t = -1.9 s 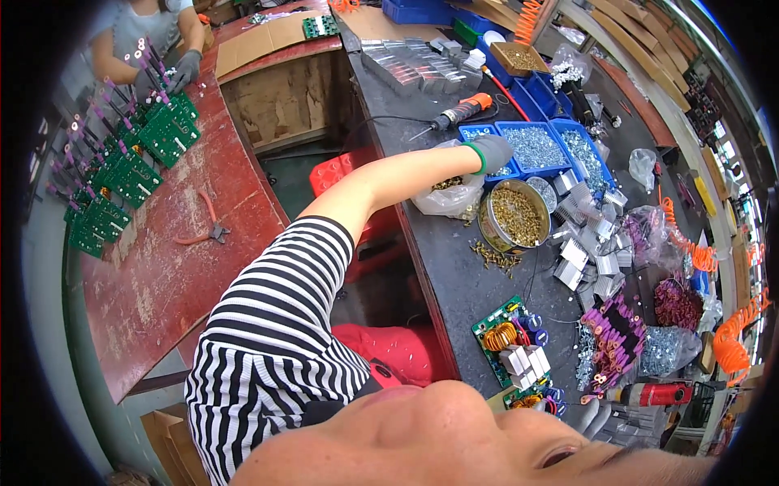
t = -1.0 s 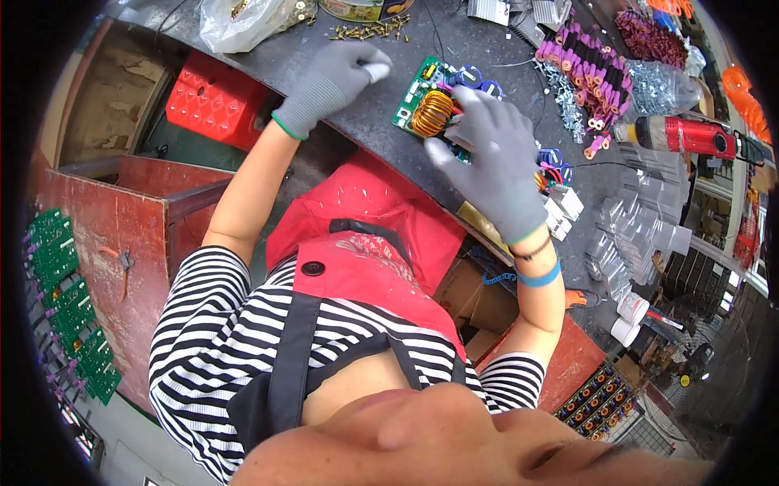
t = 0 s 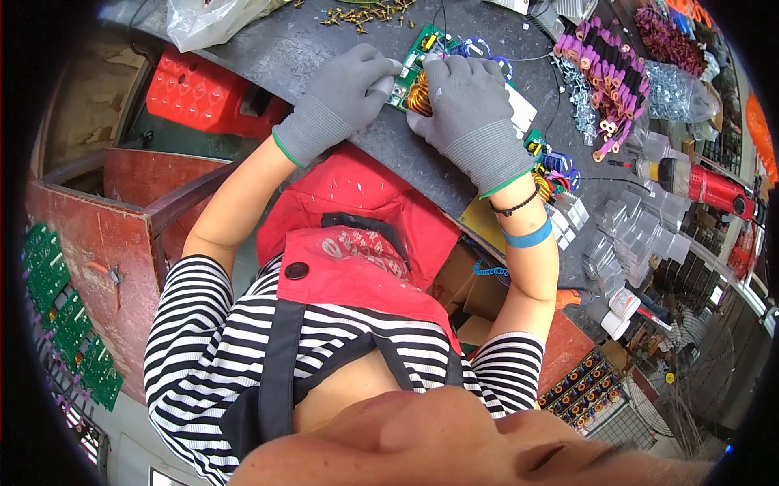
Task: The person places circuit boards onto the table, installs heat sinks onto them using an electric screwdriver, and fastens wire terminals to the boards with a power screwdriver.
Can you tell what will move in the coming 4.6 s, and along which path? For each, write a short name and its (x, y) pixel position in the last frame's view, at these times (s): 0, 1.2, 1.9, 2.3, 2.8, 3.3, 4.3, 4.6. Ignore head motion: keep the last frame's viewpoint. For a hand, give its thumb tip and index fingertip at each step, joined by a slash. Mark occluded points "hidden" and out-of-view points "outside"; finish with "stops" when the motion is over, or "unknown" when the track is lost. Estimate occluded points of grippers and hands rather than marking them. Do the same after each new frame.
green circuit board with copper coil: (453, 80) (478, 114) stops
green circuit board with copper coil: (554, 192) (540, 179) (549, 180) (547, 181) (549, 181) (535, 182) (549, 198) (549, 198)
left hand: (386, 83)/(398, 70) (466, 197)/(477, 188) (482, 200)/(500, 201) (481, 197)/(499, 178) (487, 186)/(488, 174) (483, 179)/(502, 163) (534, 143)/(552, 122) (596, 31)/(592, 23)
right hand: (416, 110)/(433, 74) (508, 197)/(530, 166) (522, 199)/(541, 165) (522, 198)/(540, 163) (525, 199)/(543, 166) (511, 195)/(523, 170) (513, 224)/(538, 198) (512, 246)/(545, 234)

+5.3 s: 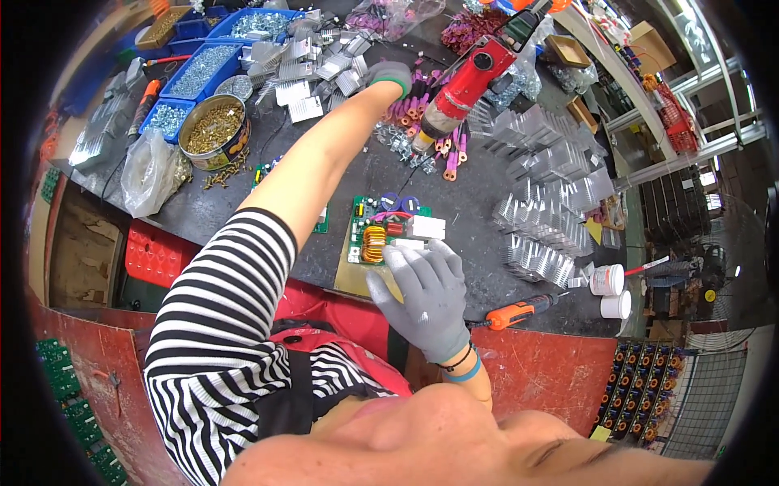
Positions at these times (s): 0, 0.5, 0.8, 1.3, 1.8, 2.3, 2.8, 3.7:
black cable with pink-sleeved ring terminals: hidden hidden hidden hidden (336, 89) (199, 204) (198, 213) (227, 214)
black cable with pink-sleeved ring terminals: hidden hidden hidden hidden (342, 87) (292, 259) (308, 244) (310, 245)
left hand: (403, 81)/(396, 76) (398, 63)/(378, 65) (386, 72)/(375, 76) (365, 109)/(355, 99) (330, 121)/(312, 127) (186, 236)/(201, 223) (190, 223)/(189, 207) (238, 220)/(237, 208)
right hand: (380, 275)/(389, 249) (367, 261)/(374, 237) (356, 268)/(363, 247) (331, 272)/(342, 246) (335, 252)/(345, 226) (309, 272)/(308, 254) (328, 258)/(326, 239) (476, 157)/(520, 148)

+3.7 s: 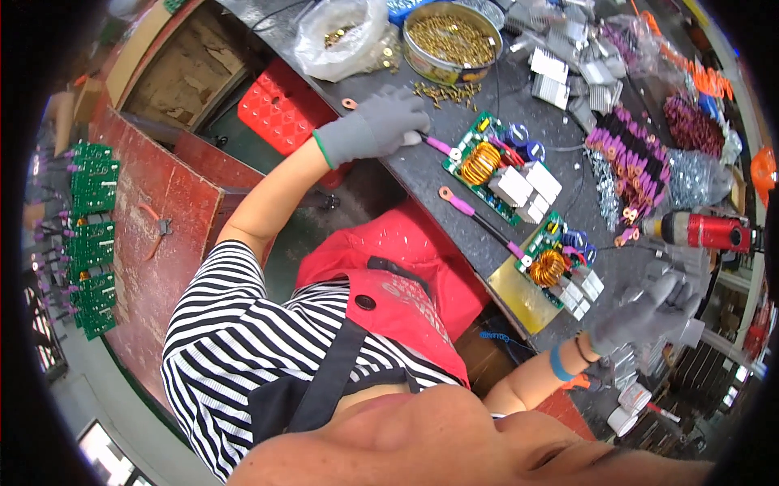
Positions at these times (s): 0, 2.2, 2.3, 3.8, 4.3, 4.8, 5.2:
red power screwdriver: (706, 231) (627, 233) (627, 234) (590, 142) (568, 123) (543, 106) (532, 109)
small brass screw: hidden (446, 204) (449, 209) (472, 154) (457, 148) hidden hidden
left hand: (412, 142)/(418, 129) (434, 200)/(457, 187) (438, 208)/(460, 196) (435, 145)/(448, 130) (435, 147)/(442, 141) (440, 149)/(446, 141) (437, 146)/(438, 138)
right hand: (668, 269)/(690, 281) (680, 218)/(651, 144) (679, 216)/(652, 144) (597, 103)/(607, 86) (547, 91)/(560, 78) (511, 81)/(531, 73) (488, 97)/(513, 77)

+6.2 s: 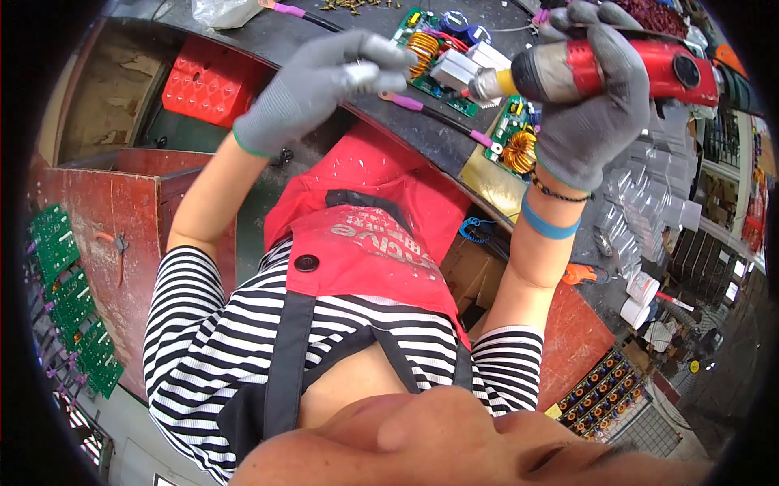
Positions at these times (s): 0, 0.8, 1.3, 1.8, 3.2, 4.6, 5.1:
black cable with pink-sleeved ring terminals: (446, 119) (446, 119) (446, 119) (446, 119) (427, 114) stops
red power screwdriver: (602, 70) (610, 173) (609, 164) (611, 183) (628, 159) (596, 147) (589, 148)
small brass screw: hidden (448, 179) (455, 172) (459, 174) (532, 158) hidden hidden
left hand: (374, 67)/(397, 56) (449, 148)/(479, 166) (449, 144)/(476, 162) (442, 139)/(481, 172) (438, 124)/(475, 120) (453, 131)/(468, 120) (456, 131)/(477, 120)
right hand: (610, 28)/(607, 1) (542, 168)/(556, 142) (548, 161)/(556, 129) (552, 178)/(569, 138) (632, 135)/(647, 120) (557, 117)/(592, 110) (569, 135)/(602, 130)

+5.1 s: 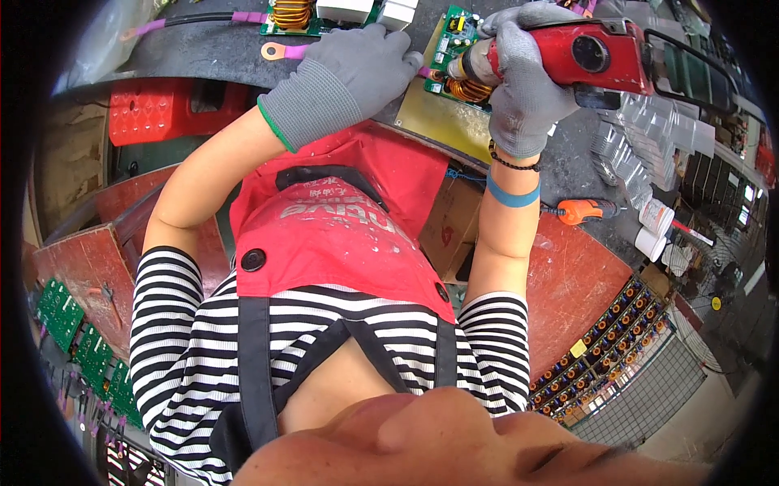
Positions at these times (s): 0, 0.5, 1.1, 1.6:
green circuit board with copper coil: (335, 10) (335, 10) (385, 24) (320, 21)
green circuit board with copper coil: (475, 63) (496, 79) (586, 180) (480, 116)
black cable with pink-sleeved ring terminals: (198, 17) (191, 15) outside outside
black cable with pink-sleeved ring terminals: (355, 60) (368, 53) (681, 89) outside
red power screwdriver: (562, 56) (685, 35) stops
left hand: (388, 70)/(413, 50) (255, 24)/outside outside outside
right hand: (522, 38)/(572, 26) (439, 64)/(458, 42) (672, 112)/(644, 102) (384, 12)/(416, 22)

